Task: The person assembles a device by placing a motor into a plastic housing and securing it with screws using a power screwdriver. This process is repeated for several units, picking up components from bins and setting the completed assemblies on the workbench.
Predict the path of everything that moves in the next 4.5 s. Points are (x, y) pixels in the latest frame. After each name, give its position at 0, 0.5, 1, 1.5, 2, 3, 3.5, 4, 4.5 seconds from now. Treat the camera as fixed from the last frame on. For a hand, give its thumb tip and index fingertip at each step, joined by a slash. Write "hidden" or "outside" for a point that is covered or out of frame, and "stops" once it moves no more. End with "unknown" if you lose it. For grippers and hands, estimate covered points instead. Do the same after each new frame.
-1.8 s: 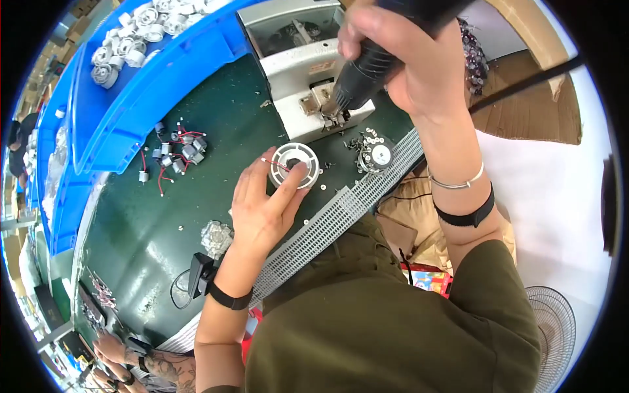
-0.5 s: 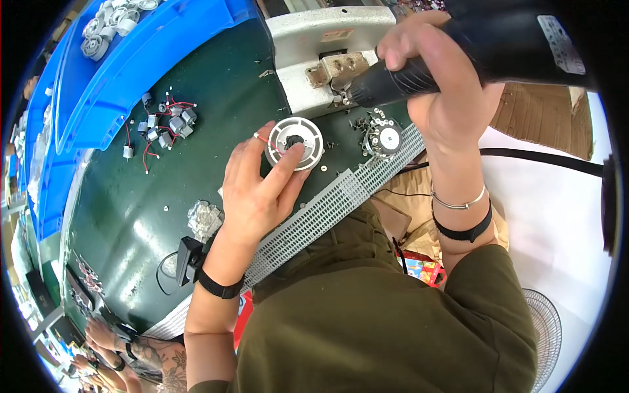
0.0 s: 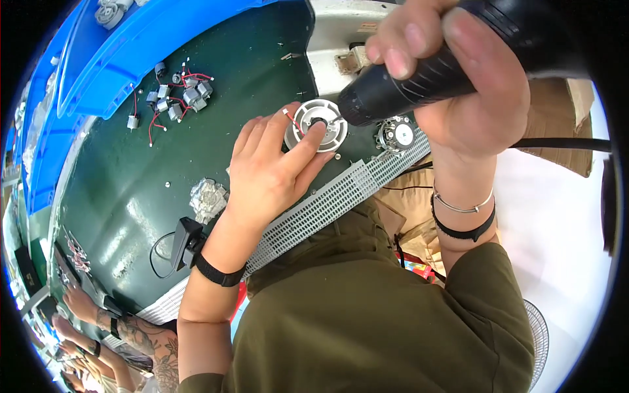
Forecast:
black power screwdriver: (467, 57) (473, 56) (482, 68) outside outside stops
round white plastic housing: (319, 127) (323, 125) (323, 123) (187, 121) hidden hidden hidden hidden hidden
round white plastic housing: hidden hidden hidden hidden hidden outside (312, 127) (311, 131) (316, 130)
small motor with red wires: (318, 126) (322, 125) (323, 123) (188, 122) hidden hidden hidden hidden hidden
small motor with red wires: hidden hidden hidden hidden hidden (247, 162) (370, 104) (315, 128) (315, 129)
left hand: (322, 153)/(319, 128) (325, 155)/(320, 129) (329, 156)/(323, 127) (207, 135)/(168, 112) (72, 146)/(46, 145) (140, 11)/outside (318, 149)/(314, 96) (322, 151)/(313, 98) (312, 157)/(317, 125)
right hand: (416, 5)/outside (385, 9)/outside (359, 43)/outside outside (201, 110)/(203, 90) (251, 187)/(232, 153) (374, 123)/(379, 86) (327, 131)/(315, 117) unknown

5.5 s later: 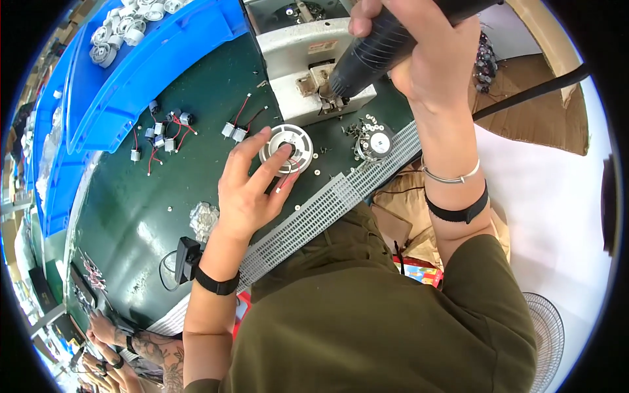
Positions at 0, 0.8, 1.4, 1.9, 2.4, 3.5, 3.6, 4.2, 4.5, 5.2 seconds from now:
black power screwdriver: (398, 29) (399, 34) (441, 47) (369, 39) (363, 46) outside stops
round white plastic housing: (287, 150) (287, 150) (290, 146) (298, 142) (300, 143) (133, 187) (123, 195) hidden hidden (96, 232)
round white plastic housing: hidden hidden hidden hidden hidden hidden hidden hidden (141, 46) (195, 129)
small motor with red wires: (287, 149) (287, 149) (288, 146) (293, 144) (293, 145) (132, 189) (123, 197) hidden hidden hidden
small motor with red wires: (240, 135) (240, 135) (240, 135) (240, 135) (240, 135) (240, 135) (240, 135) (228, 159) (222, 173) (259, 111)
left hand: (288, 174)/(287, 148) (289, 174)/(287, 148) (298, 172)/(289, 147) (301, 166)/(292, 144) (304, 170)/(293, 145) (156, 187)/(129, 178) (140, 198)/(118, 192) (67, 86)/(50, 81) (136, 53)/(140, 39) (203, 150)/(175, 95)
right hand: outside outside outside outside (263, 12)/outside (217, 59)/(237, 32) (213, 107)/(223, 80) (238, 125)/(225, 110) (227, 172)/(216, 162) (261, 130)/(280, 50)

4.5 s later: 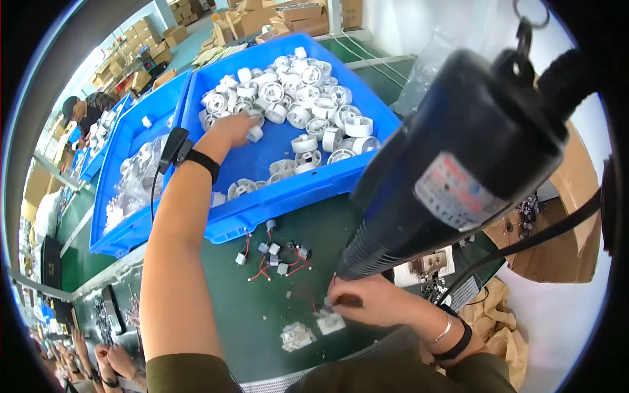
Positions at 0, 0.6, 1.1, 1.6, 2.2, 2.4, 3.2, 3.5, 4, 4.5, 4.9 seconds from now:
black power screwdriver: (447, 167) (447, 167) (447, 167) (447, 167) hidden hidden (297, 113) (422, 196) (469, 212) (472, 219) (498, 232)
round white plastic housing: (253, 133) (332, 274) (386, 293) (380, 298) (386, 298) stops
small motor with red wires: (329, 303) (387, 281) (389, 295) (382, 295) (393, 292) (393, 293) (384, 294) stops
left hand: (246, 138)/(252, 124) (332, 290)/(323, 243) (387, 309)/(383, 278) (386, 310)/(381, 278) (390, 311)/(387, 280) (389, 311)/(389, 280) (373, 326)/(382, 318) (379, 313)/(386, 295) (379, 309)/(384, 296) stops
right hand: (337, 306)/(331, 296) (391, 297)/(417, 245) (408, 294)/(407, 286) (390, 300)/(386, 288) (390, 304)/(398, 287) (390, 302)/(397, 288) (320, 158)/(322, 106) (486, 234)/(468, 198) (479, 232)/(485, 202) (487, 258)/(495, 218) (486, 269)/(494, 227)

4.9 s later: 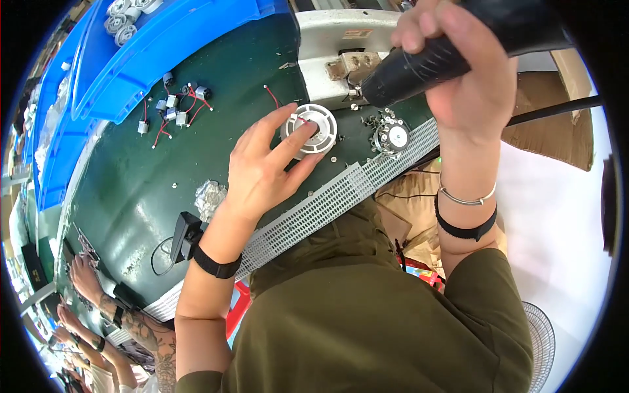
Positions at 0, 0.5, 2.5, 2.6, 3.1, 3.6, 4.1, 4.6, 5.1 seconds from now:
black power screwdriver: (457, 47) (425, 48) outside outside outside outside outside outside outside
round white plastic housing: (311, 130) (304, 131) hidden hidden hidden hidden (84, 217) stops
round white plastic housing: hidden hidden hidden hidden (132, 37) (166, 27) (310, 129) (307, 133) (313, 132)
small motor with red wires: hidden hidden hidden hidden (241, 152) (245, 157) (322, 100) (308, 126) (313, 130)
left hand: (311, 153)/(309, 128) (315, 152)/(311, 130) (86, 185)/(69, 189) (83, 153)/(64, 149) (139, 24)/(129, 28) (174, 49)/(160, 24) (324, 149)/(309, 100) (308, 152)/(298, 97) (315, 154)/(310, 130)
right hand: (430, 11)/outside (361, 15)/outside (259, 114)/(266, 110) (280, 119)/(276, 122) (233, 146)/(222, 140) (247, 169)/(233, 146) (336, 112)/(328, 90) (324, 134)/(308, 126) unknown

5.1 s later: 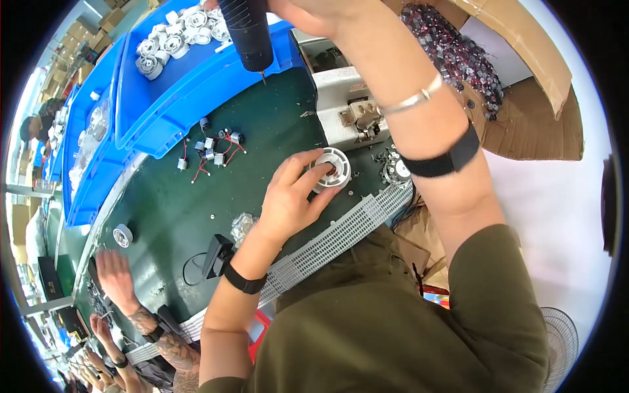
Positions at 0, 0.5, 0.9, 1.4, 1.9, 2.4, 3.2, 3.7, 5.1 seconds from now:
black power screwdriver: (246, 25) (408, 64) (417, 66) (450, 78) (419, 79) (414, 72) (421, 83) (398, 44) (303, 6)
left hand: (332, 189)/(326, 168) (324, 189)/(323, 169) (322, 191)/(324, 170) (323, 191)/(324, 170) (330, 188)/(326, 169) (329, 187)/(325, 168) (335, 190)/(330, 171) (330, 187)/(316, 166) (207, 48)/(194, 39)
right hand: outside (390, 40)/(391, 6) (407, 59)/(409, 23) (387, 79)/(408, 43) (351, 69)/(358, 23) (344, 69)/(348, 31) (322, 80)/(328, 40) (331, 60)/(319, 23) (268, 146)/(262, 138)

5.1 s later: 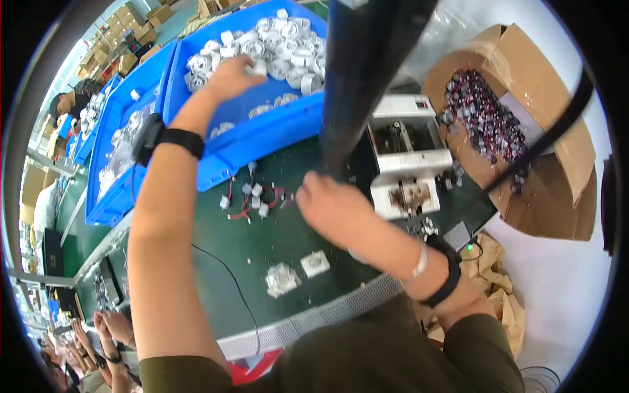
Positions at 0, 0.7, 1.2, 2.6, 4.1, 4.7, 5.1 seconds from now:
black power screwdriver: (364, 59) (364, 59) (364, 59) (364, 59) (464, 135) (498, 158) (472, 151)
round white plastic housing: (255, 68) (365, 236) (357, 233) (380, 235) (365, 239) (370, 236) (371, 240)
small motor with red wires: (295, 196) (398, 206) (409, 207) hidden (365, 239) (370, 236) (372, 239)
left hand: (264, 84)/(251, 69) (366, 246)/(363, 215) (369, 251)/(359, 210) (381, 256)/(382, 235) (359, 254)/(365, 237) (368, 254)/(368, 239) (356, 257)/(360, 237)
right hand: (317, 206)/(314, 198) (398, 221)/(399, 196) (408, 220)/(410, 195) (405, 140)/(420, 79) (442, 149)/(450, 123) (468, 191)/(471, 152) (424, 186)/(431, 135)

